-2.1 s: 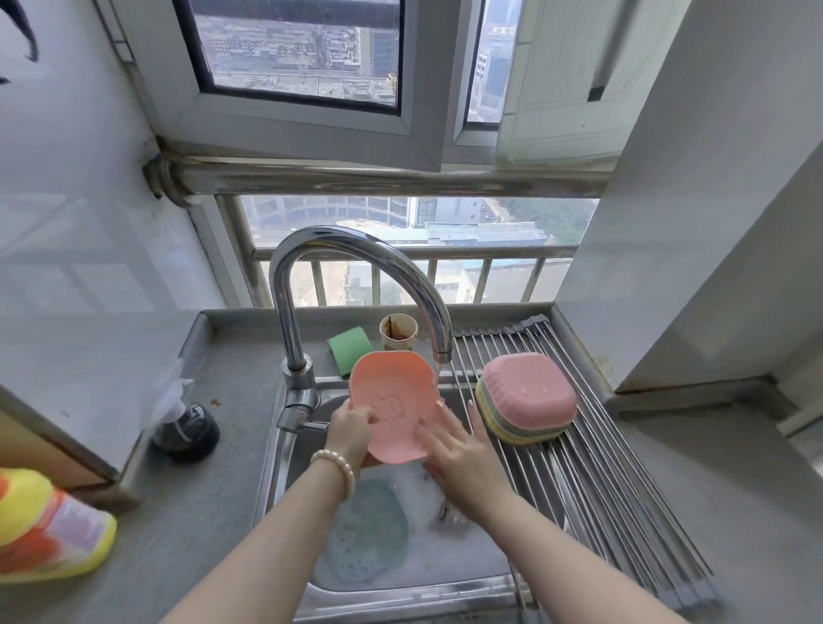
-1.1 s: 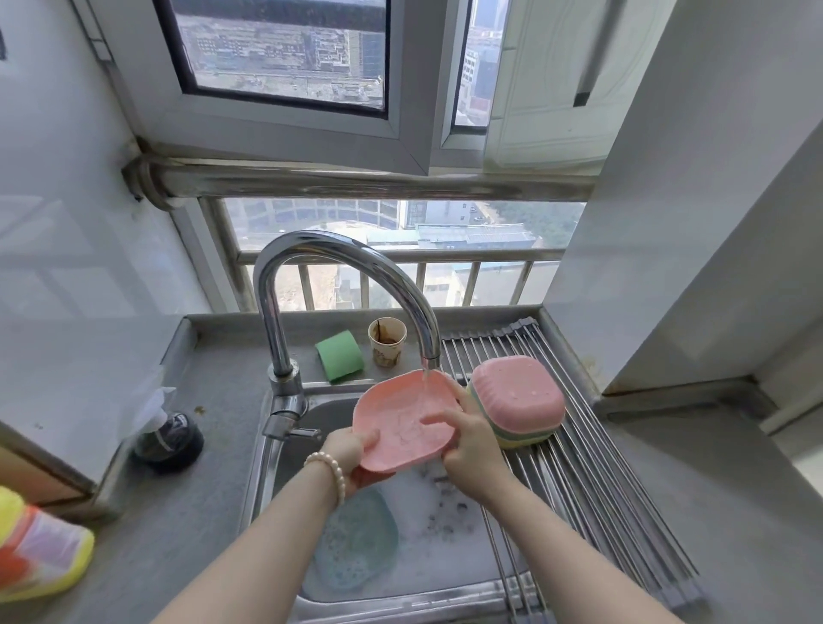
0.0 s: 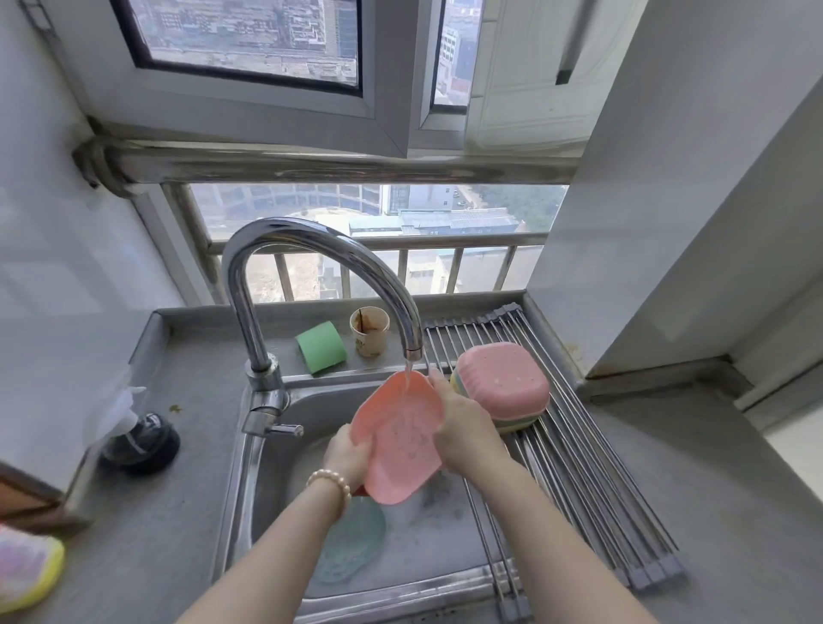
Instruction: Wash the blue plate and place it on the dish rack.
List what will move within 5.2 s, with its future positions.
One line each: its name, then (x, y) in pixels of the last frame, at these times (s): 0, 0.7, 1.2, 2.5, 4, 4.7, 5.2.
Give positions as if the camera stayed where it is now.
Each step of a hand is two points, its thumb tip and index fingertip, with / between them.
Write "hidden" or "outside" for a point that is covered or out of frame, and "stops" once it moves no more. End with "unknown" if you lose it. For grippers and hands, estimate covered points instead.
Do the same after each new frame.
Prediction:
salmon-pink square plate: (399, 436) (407, 432) (410, 412) (392, 421) (489, 374) (499, 381) (499, 381)
light blue square plate: (348, 538) (348, 538) (348, 538) (348, 538) (346, 517) (396, 448) (387, 450)
left hand: (370, 437)/(369, 441) (360, 455)/(380, 438) (369, 404)/(379, 358) (343, 342)/(360, 390) (337, 469)/(337, 467) (399, 399)/(396, 404) (349, 434)/(355, 447)
right hand: (451, 422)/(428, 360) (453, 415)/(440, 425) (440, 434)/(436, 407) (434, 380)/(396, 416) (500, 375)/(512, 366) (435, 432)/(428, 444) (411, 484)/(412, 440)

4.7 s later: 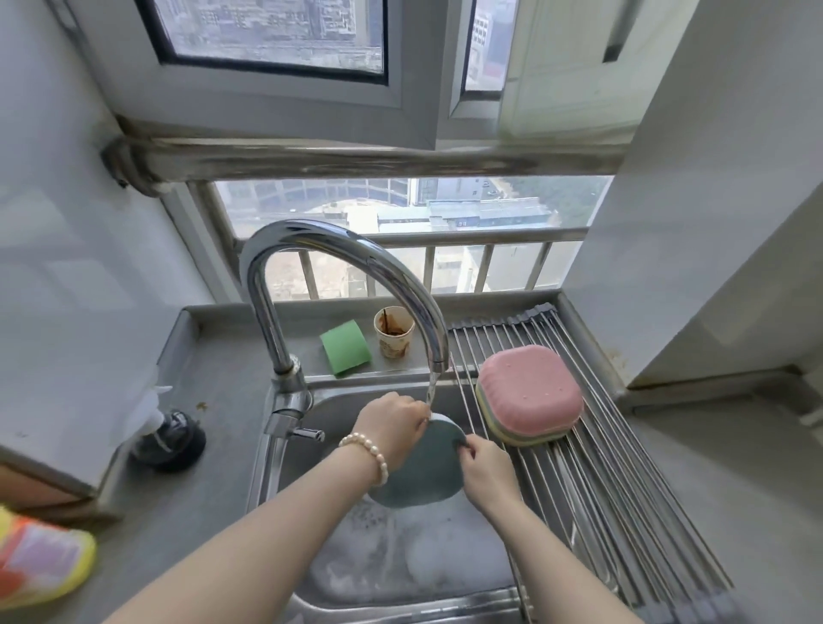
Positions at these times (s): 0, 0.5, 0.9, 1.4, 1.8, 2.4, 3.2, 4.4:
light blue square plate: (419, 463) (409, 464) (436, 434) (411, 438) (418, 467) (411, 486) (413, 518) (373, 454)
left hand: (423, 407)/(420, 411) (372, 440)/(377, 454) (383, 439)/(394, 435) (360, 414)/(374, 421) (413, 408)/(402, 432) (410, 425)/(405, 440) (385, 429)/(399, 456) (372, 423)/(367, 459)
right hand: (461, 441)/(453, 454) (435, 496)/(437, 449) (381, 471)/(381, 416) (420, 499)/(435, 507) (458, 433)/(449, 436) (434, 371)/(402, 365) (398, 423)/(400, 402) (376, 449)/(398, 410)

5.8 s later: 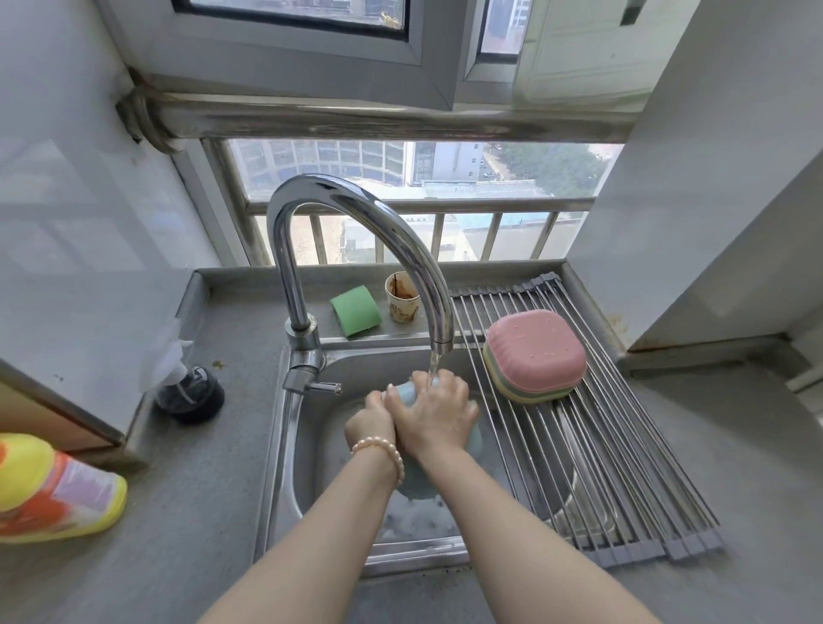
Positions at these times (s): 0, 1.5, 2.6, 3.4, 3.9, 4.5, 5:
light blue square plate: (424, 440) (437, 415) (418, 411) (440, 399) (405, 394) (391, 381) (402, 370)
left hand: (379, 394)/(391, 413) (440, 380)/(393, 374) (392, 384)/(430, 417) (380, 381)/(412, 371) (368, 363)/(389, 371) (396, 412)/(390, 388) (395, 401)/(394, 384)
right hand: (392, 384)/(416, 382) (480, 361)/(470, 381) (437, 359)/(445, 401) (375, 406)/(395, 356) (399, 453)/(392, 441) (397, 465)/(383, 453) (413, 449)/(404, 442)

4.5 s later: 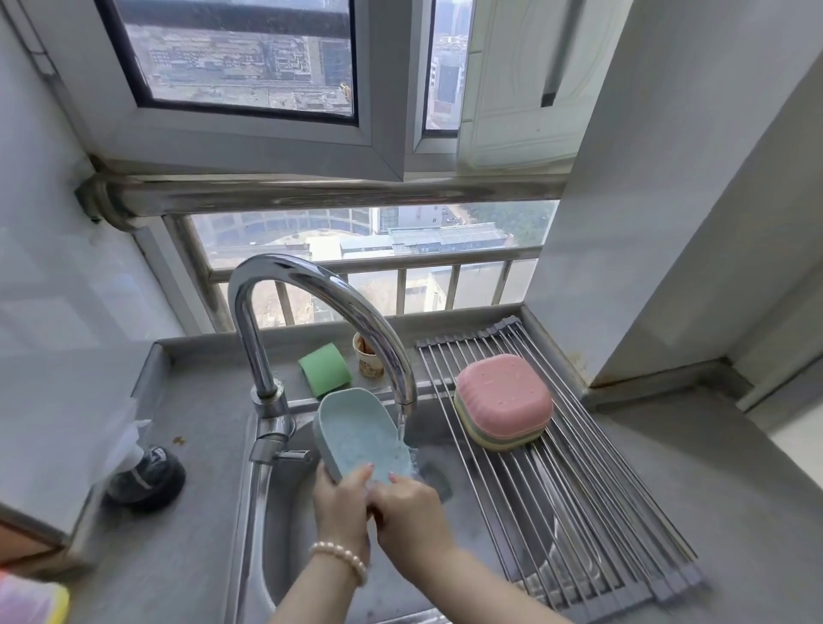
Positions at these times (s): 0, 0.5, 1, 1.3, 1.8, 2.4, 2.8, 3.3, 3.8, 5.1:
light blue square plate: (363, 443) (374, 430) (383, 435) (393, 444) (379, 458) (385, 452) (374, 460) (414, 452) (383, 470) (404, 485)
left hand: (369, 476)/(361, 450) (368, 464)/(366, 445) (366, 453)/(375, 447) (388, 469)/(361, 436) (357, 467)/(366, 464) (374, 502)/(359, 454) (329, 462)/(347, 453) (364, 453)/(386, 440) (342, 483)/(352, 464) (381, 473)/(374, 487)
right hand: (375, 534)/(359, 522) (390, 513)/(380, 507) (428, 489)/(401, 464) (406, 550)/(393, 529) (448, 525)/(428, 515) (398, 467)/(419, 422) (350, 480)/(384, 430) (361, 478)/(364, 431) (388, 522)/(377, 505) (426, 424)/(411, 416)

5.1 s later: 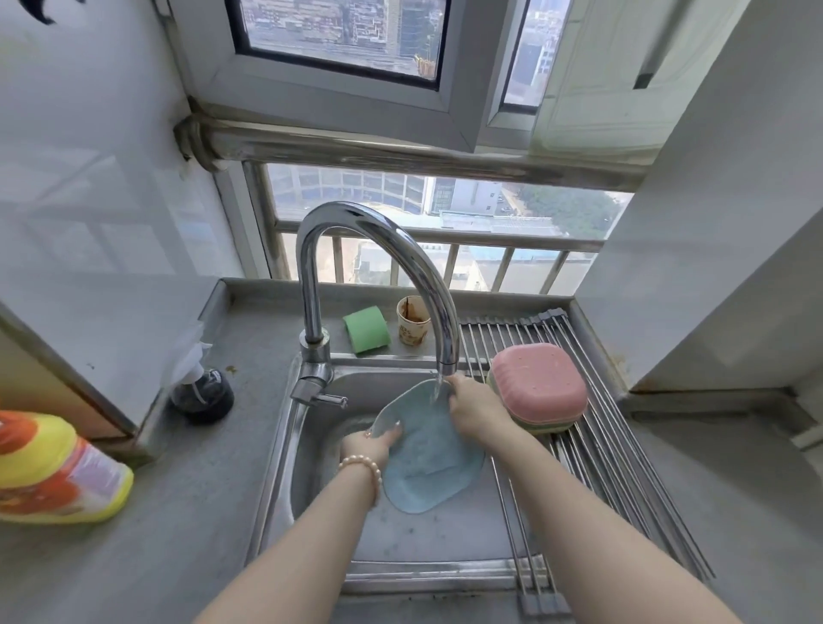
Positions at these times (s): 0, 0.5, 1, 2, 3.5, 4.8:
light blue square plate: (428, 446) (424, 434) (455, 451) (408, 458) (449, 454) (534, 376)
left hand: (408, 431)/(399, 442) (381, 402)/(420, 429) (414, 399)/(436, 401) (406, 391)/(376, 402) (446, 400)/(421, 401) (494, 387)/(477, 376)
right hand: (458, 394)/(444, 384) (475, 444)/(453, 409) (399, 388)/(406, 372) (434, 420)/(439, 419) (468, 445)/(493, 416) (558, 365)/(565, 352)

